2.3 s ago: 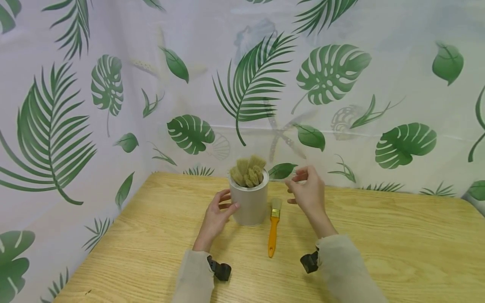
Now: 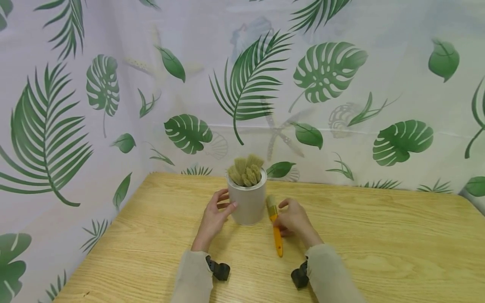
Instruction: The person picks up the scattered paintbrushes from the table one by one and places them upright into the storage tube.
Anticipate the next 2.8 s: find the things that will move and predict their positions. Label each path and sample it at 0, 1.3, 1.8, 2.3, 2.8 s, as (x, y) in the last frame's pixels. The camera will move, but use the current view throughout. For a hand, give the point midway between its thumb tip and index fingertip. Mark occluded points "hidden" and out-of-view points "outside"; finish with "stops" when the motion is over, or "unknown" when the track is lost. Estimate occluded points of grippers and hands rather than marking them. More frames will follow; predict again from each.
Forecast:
orange-handled paintbrush: (275, 226) (289, 200) (290, 188) (296, 166) hidden
right hand: (281, 211) (297, 189) (298, 177) (304, 161) unknown

